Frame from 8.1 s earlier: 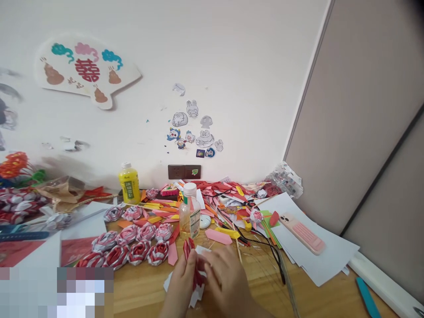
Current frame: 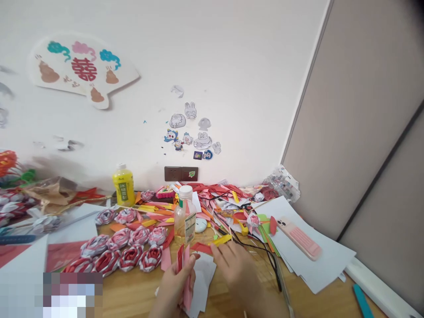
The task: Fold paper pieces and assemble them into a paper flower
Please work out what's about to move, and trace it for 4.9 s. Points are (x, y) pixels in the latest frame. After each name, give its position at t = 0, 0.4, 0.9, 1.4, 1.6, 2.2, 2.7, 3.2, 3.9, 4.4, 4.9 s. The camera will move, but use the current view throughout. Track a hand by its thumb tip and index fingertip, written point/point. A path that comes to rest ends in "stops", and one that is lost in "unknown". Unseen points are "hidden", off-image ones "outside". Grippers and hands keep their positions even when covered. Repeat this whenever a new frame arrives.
bundle of folded red and pink paper petals: (181, 261) (179, 263) (182, 266) (179, 264) (180, 264) (187, 268) (186, 267) (188, 269) (182, 266) (183, 265) (186, 267)
pink paper piece: (187, 278) (187, 287) (192, 289) (189, 287) (189, 288) (195, 280) (200, 274) hidden hidden hidden hidden
red paper piece: (202, 249) (197, 259) (191, 259) (191, 258) (202, 253) (201, 268) (203, 266) (199, 262) hidden hidden hidden
left hand: (197, 252)/(195, 274) (199, 259)/(192, 276) (198, 255)/(195, 283) (196, 256)/(194, 281) (196, 253)/(193, 277) (203, 258)/(199, 273) (203, 259)/(198, 277) (205, 261)/(199, 280) (193, 251)/(190, 278) (197, 251)/(190, 275) (200, 258)/(193, 272)
right hand: (219, 256)/(211, 246) (204, 263)/(200, 252) (203, 271)/(196, 260) (204, 269)/(197, 259) (208, 265)/(201, 261) (204, 274)/(203, 283) (206, 267)/(205, 276) (204, 271)/(202, 280) (196, 276)/(201, 275) (193, 270)/(199, 273) (207, 194)/(210, 191)

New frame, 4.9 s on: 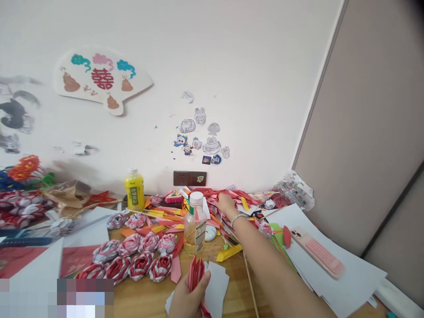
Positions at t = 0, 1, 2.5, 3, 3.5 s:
bundle of folded red and pink paper petals: (196, 278) (203, 285) (192, 282) (202, 282) (209, 288)
red paper piece: hidden (219, 293) (209, 285) (217, 279) hidden
left hand: (211, 269)/(203, 284) (220, 280)/(214, 295) (207, 272)/(206, 300) (216, 271)/(216, 295) (221, 276)/(217, 299)
right hand: (215, 199)/(219, 196) (222, 284)/(217, 276) (223, 293)/(217, 292) (226, 295)/(227, 310) (224, 301)/(223, 308)

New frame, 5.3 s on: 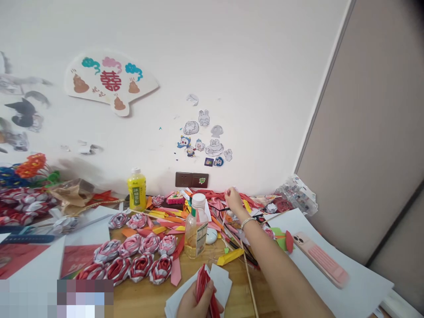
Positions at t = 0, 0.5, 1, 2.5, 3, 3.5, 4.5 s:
left hand: (213, 275)/(213, 291) (207, 267)/(213, 292) (209, 268)/(208, 296) (208, 272)/(211, 293) (202, 272)/(212, 268) (201, 270)/(207, 275) (211, 272)/(213, 279)
right hand: (226, 194)/(226, 191) (227, 275)/(223, 275) (220, 293)/(214, 301) (220, 299)/(211, 270) (216, 302)/(204, 280) outside/(193, 290) (218, 299)/(208, 275)

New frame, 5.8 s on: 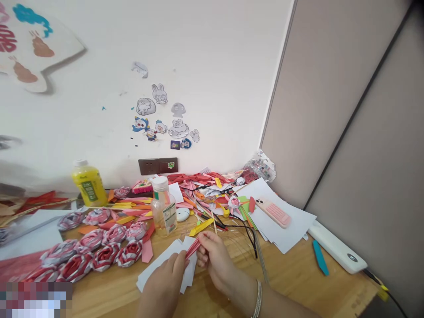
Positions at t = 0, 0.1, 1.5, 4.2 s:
left hand: (187, 265)/(189, 258) (184, 268)/(189, 262) (180, 265)/(184, 266) unknown
right hand: (199, 233)/(203, 243) (199, 234)/(203, 243) (280, 277)/(267, 245) unknown

